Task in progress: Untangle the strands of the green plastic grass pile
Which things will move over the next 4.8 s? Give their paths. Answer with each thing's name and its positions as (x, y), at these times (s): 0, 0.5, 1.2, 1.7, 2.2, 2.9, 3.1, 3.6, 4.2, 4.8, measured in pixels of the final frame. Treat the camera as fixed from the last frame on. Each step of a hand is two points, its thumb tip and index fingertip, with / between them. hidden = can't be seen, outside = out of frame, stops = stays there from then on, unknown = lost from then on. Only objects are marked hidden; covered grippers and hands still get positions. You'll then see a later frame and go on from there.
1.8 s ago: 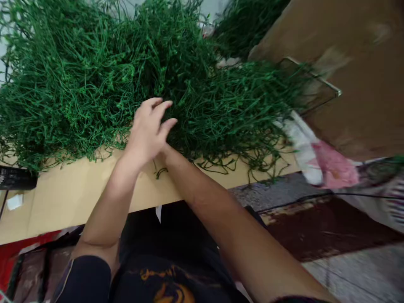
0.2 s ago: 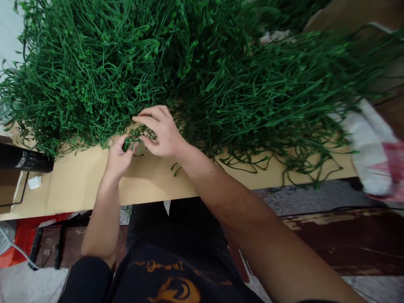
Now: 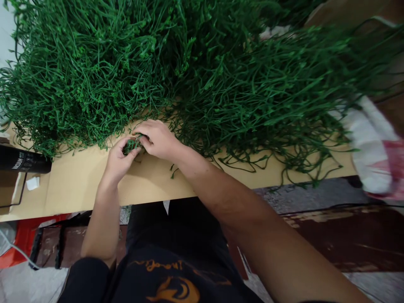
small tangled bunch of green plastic grass strands: (133, 146) (143, 148) (144, 153) (150, 157) (140, 166) (138, 151) (136, 147) (134, 154) (133, 150) (135, 148)
left hand: (141, 147)/(137, 141) (133, 150)/(133, 162) (135, 157)/(135, 169) (146, 169)/(142, 183) (131, 175)/(126, 191) (145, 161)/(137, 162) (145, 153)/(138, 155) (132, 155)/(128, 167) (131, 158)/(127, 151) (129, 151)/(127, 152)
right hand: (143, 138)/(133, 136) (141, 128)/(143, 134) (142, 123)/(144, 131) (140, 125)/(142, 132) (133, 130)/(134, 137) (140, 130)/(141, 131) (141, 129)/(141, 131) (144, 132)/(141, 131) (143, 132)/(143, 132) (140, 140)/(139, 137)

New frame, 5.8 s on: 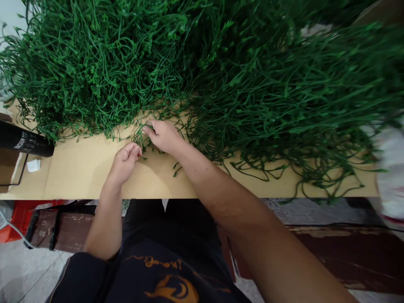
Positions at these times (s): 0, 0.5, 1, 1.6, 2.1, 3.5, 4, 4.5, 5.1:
small tangled bunch of green plastic grass strands: (141, 138) (147, 143) (146, 135) (140, 135) (143, 140) (147, 145) (149, 143) (147, 144) (149, 153)
left hand: (141, 144)/(139, 156) (192, 164)/(188, 180) (158, 132)/(148, 128) (144, 140)/(133, 138) (136, 136)/(134, 148) (142, 146)/(139, 158) (163, 186)/(157, 197) (150, 147)/(143, 153) (150, 162)/(144, 174)
right hand: (144, 128)/(144, 130) (148, 125)/(147, 127) (148, 126)/(147, 127) (150, 127)/(149, 127) (151, 127)/(149, 127) (148, 122)/(150, 124) (149, 120)/(151, 122) (147, 121)/(150, 123) (144, 123)/(146, 125)

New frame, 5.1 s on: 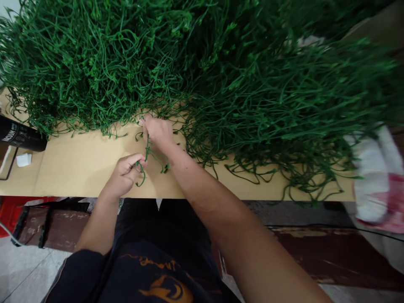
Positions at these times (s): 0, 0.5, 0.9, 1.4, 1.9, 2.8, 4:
small tangled bunch of green plastic grass strands: (146, 151) (137, 144) (127, 144) (128, 148) (137, 139) (141, 145) (146, 125)
left hand: (147, 161)/(141, 173) (134, 150)/(132, 163) (114, 150)/(118, 155) (116, 158)/(114, 167) (91, 173)/(89, 188) (139, 151)/(135, 163) (138, 118)/(139, 105)
right hand: (142, 121)/(144, 123) (140, 120)/(141, 123) (141, 121)/(142, 124) (141, 122)/(143, 124) (144, 119)/(145, 122) (142, 120)/(145, 123) (140, 109)/(141, 120)

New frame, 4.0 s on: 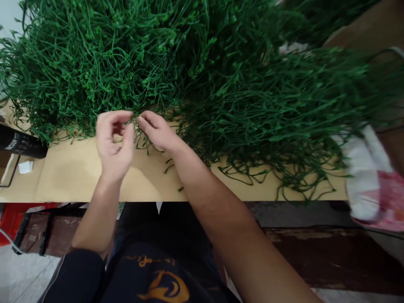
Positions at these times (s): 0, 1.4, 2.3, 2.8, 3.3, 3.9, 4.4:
small tangled bunch of green plastic grass strands: (140, 131) (132, 140) (120, 141) (125, 137) (134, 142) (135, 143) (137, 140)
left hand: (131, 126)/(131, 114) (137, 140)/(133, 136) (110, 131)/(106, 134) (112, 129)/(108, 132) (131, 142)/(135, 143) (134, 138)/(138, 138) (131, 133)/(125, 143)
right hand: (134, 117)/(136, 127) (130, 133)/(132, 132) (126, 146)/(129, 141) (139, 123)/(142, 125) (128, 131)/(138, 135) (136, 127)/(146, 136) (137, 123)/(147, 128)

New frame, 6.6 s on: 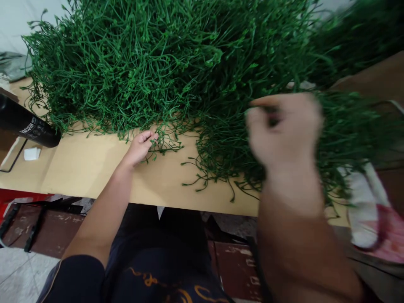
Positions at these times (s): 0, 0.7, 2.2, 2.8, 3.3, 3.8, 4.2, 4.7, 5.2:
left hand: (157, 135)/(152, 143) (162, 140)/(159, 144) (165, 134)/(158, 142) (169, 141)/(163, 148) (163, 134)/(158, 143) (163, 133)/(159, 141) (165, 136)/(163, 141) (161, 136)/(158, 142) (159, 130)/(159, 138)

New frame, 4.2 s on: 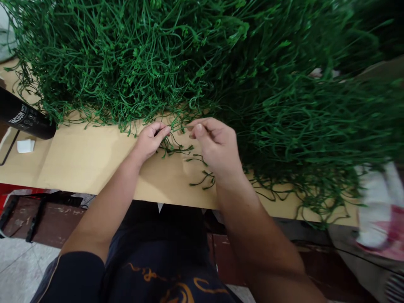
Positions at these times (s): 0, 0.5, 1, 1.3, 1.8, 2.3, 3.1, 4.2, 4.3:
small tangled bunch of green plastic grass strands: (170, 141) (171, 140) (170, 138) (166, 140) (166, 138) (163, 135) (168, 137) (170, 134) (163, 134)
left hand: (170, 128)/(168, 135) (166, 128)/(163, 135) (164, 122)/(164, 131) (165, 126)/(165, 131) (161, 118)/(163, 128) (163, 122)/(162, 124) (176, 125)/(171, 130) (161, 115)/(161, 126) (162, 117)/(160, 127)

